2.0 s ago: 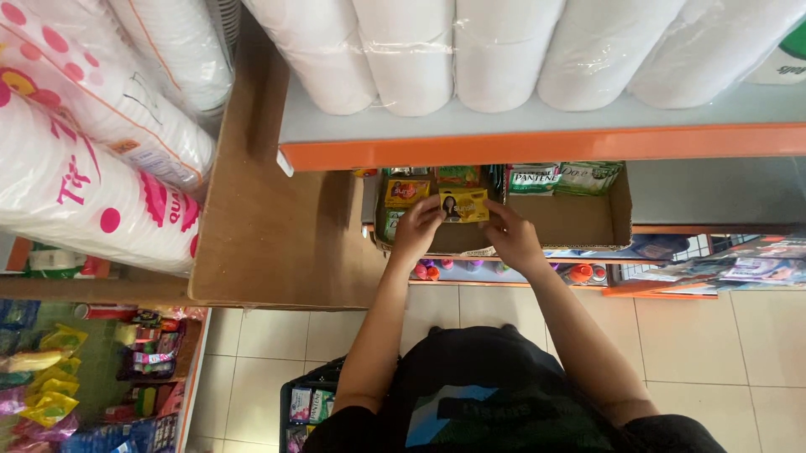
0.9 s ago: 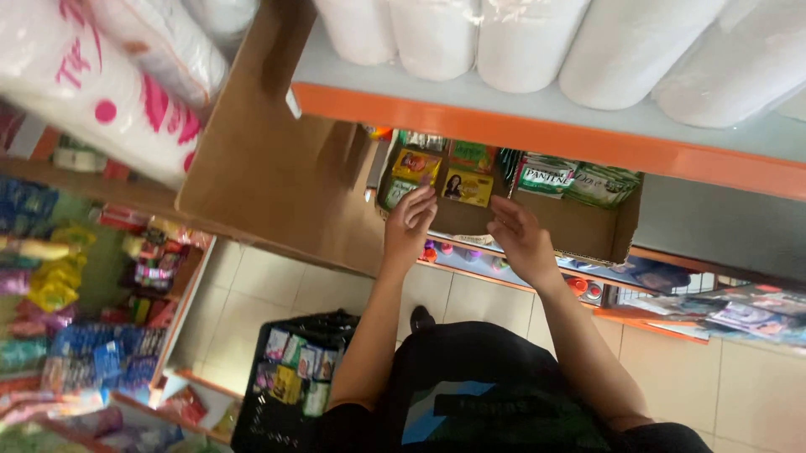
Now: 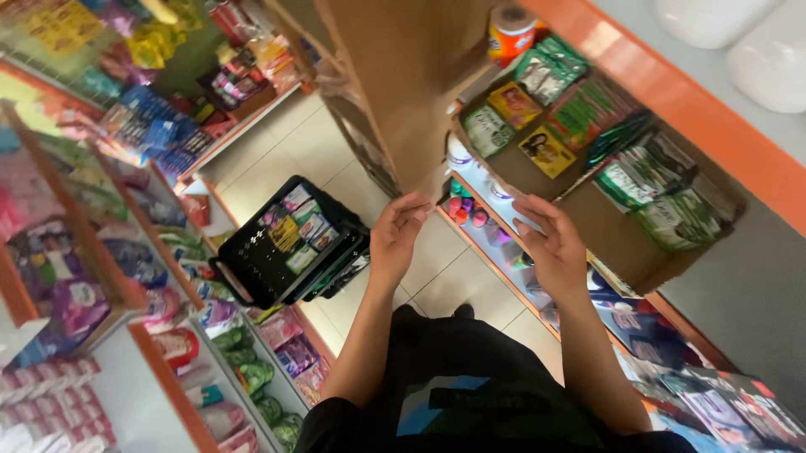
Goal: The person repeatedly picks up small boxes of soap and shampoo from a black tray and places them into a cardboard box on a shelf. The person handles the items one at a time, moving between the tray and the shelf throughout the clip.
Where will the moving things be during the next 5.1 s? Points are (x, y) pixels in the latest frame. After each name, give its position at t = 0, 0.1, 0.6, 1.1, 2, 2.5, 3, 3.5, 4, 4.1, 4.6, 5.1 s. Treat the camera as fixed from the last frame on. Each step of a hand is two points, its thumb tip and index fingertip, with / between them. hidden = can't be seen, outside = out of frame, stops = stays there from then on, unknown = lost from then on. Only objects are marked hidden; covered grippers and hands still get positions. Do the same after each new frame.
left hand: (420, 213)/(418, 193) (405, 220)/(402, 200) (317, 268)/(313, 248) (226, 313)/(221, 293) (155, 302)/(146, 285) (169, 246)/(160, 233) (176, 234)/(169, 225) (201, 233)/(197, 227) (251, 238)/(248, 234) (256, 238)/(251, 234) (271, 238)/(266, 233) (275, 240)/(271, 235)
right hand: (522, 228)/(533, 199) (508, 230)/(518, 200) (415, 255)/(417, 225) (327, 284)/(327, 255) (246, 244)/(240, 224) (256, 185)/(248, 170) (249, 182)/(242, 168) (251, 191)/(249, 181) (283, 208)/(285, 202) (286, 212)/(285, 204) (294, 222)/(291, 214) (289, 218)/(286, 213)

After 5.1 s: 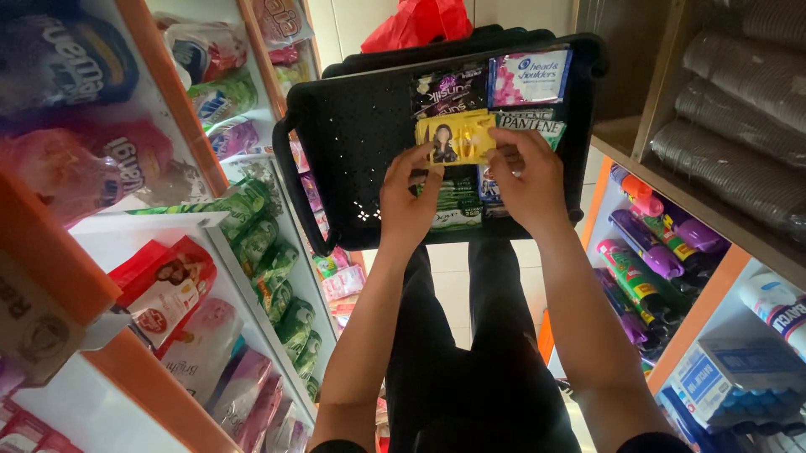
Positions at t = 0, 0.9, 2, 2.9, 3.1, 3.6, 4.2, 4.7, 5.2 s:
yellow Sunsilk shampoo sachet: (456, 138) (482, 234) outside outside outside outside outside outside outside
left hand: (434, 171)/(428, 143) (435, 286)/(416, 237) outside outside outside outside outside outside outside
right hand: (494, 151)/(494, 129) (555, 284)/(571, 234) outside outside outside outside outside outside outside

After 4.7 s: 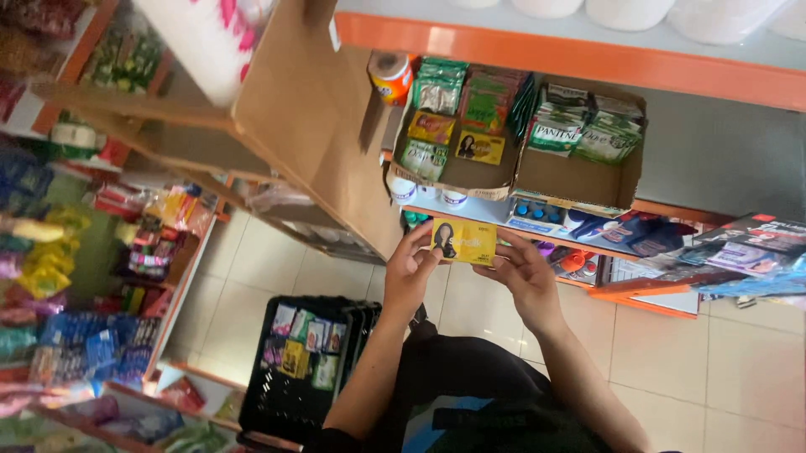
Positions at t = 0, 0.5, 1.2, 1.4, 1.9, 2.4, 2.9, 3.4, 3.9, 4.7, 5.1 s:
yellow Sunsilk shampoo sachet: (463, 240) (456, 206) (479, 174) (481, 163) (480, 147) (478, 149) (478, 150) (478, 150) (478, 150) (478, 150) hidden
left hand: (435, 249)/(427, 222) (423, 208)/(423, 182) (450, 179)/(450, 154) (455, 171)/(454, 148) (467, 153)/(462, 136) (474, 154)/(471, 137) (459, 172)/(454, 155) (429, 242)/(418, 225) (391, 324)/(375, 307) outside outside
right hand: (498, 261)/(500, 229) (482, 225)/(492, 199) (506, 195)/(516, 170) (508, 180)/(513, 160) (500, 157)/(503, 143) (486, 157)/(494, 143) (505, 181)/(505, 155) (517, 216)/(507, 190) (477, 272)/(465, 246) (373, 392)/(356, 356) (324, 391)/(306, 361)

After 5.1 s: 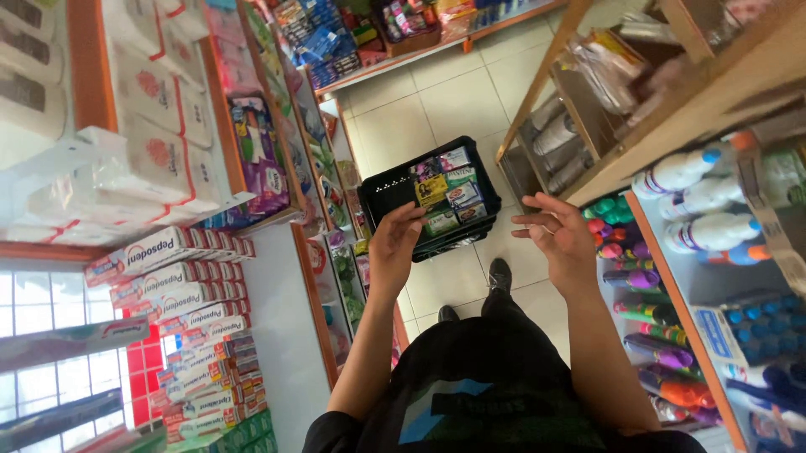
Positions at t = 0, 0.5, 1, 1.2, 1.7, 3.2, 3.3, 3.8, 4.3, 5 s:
yellow Sunsilk shampoo sachet: (431, 190) (431, 190) (431, 190) (431, 190) (431, 190) (430, 185) (430, 185) (431, 182) (438, 169) (430, 151)
left hand: (415, 227)/(413, 206) (415, 183)/(407, 165) (419, 164)/(409, 147) (409, 163)/(398, 145) (403, 162)/(396, 149) (421, 200)/(418, 194) (421, 198)/(418, 194) (418, 194)/(415, 187) (418, 178)/(410, 168) (408, 165)/(397, 146)
right hand: (532, 231)/(539, 198) (523, 157)/(519, 130) (514, 132)/(508, 106) (500, 132)/(496, 110) (470, 132)/(471, 119) (446, 180)/(442, 174) (444, 179)/(442, 174) (445, 175)/(444, 171) (456, 162)/(459, 151) (459, 144)/(459, 127)

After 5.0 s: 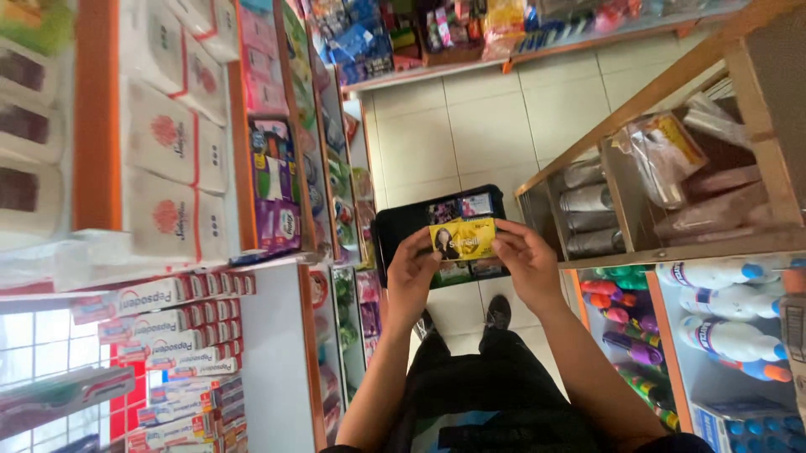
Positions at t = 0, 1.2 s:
yellow Sunsilk shampoo sachet: (462, 239) (489, 287)
left hand: (436, 255)/(427, 230) (456, 286)/(461, 252)
right hand: (497, 245)/(499, 221) (504, 315)/(533, 288)

